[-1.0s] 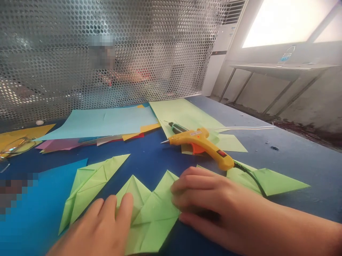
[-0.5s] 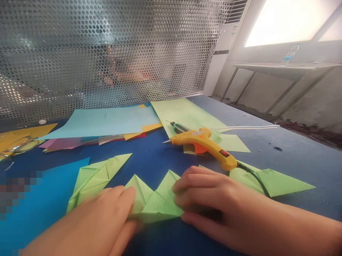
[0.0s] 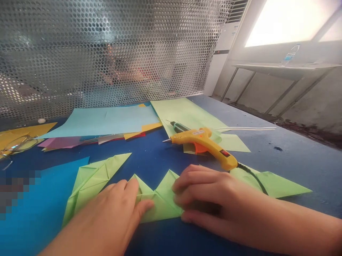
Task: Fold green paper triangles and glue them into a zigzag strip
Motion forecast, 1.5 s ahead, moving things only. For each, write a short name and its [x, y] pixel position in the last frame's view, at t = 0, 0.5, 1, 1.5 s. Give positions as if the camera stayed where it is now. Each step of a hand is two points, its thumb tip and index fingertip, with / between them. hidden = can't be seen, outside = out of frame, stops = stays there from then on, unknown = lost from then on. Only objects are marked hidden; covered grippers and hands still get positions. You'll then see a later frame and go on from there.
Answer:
left hand: [132, 202]/[138, 195] [144, 192]/[135, 190] stops
right hand: [181, 212]/[183, 220] [182, 214]/[182, 218] [178, 213]/[178, 216] [173, 223]/[158, 197]

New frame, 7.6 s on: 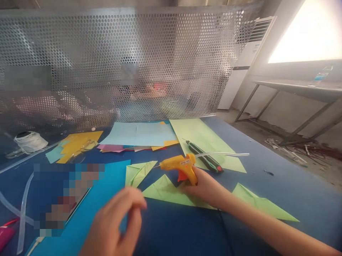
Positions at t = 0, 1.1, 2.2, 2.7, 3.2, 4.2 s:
yellow hot glue gun: [183, 165] [205, 143] [198, 152] stops
green paper zigzag strip: [195, 199] [199, 185] [205, 191] [205, 192] [203, 193] [202, 191]
right hand: [175, 181]/[176, 176] [198, 169]/[200, 162] [195, 168]/[193, 163] [194, 170]/[191, 165] unknown

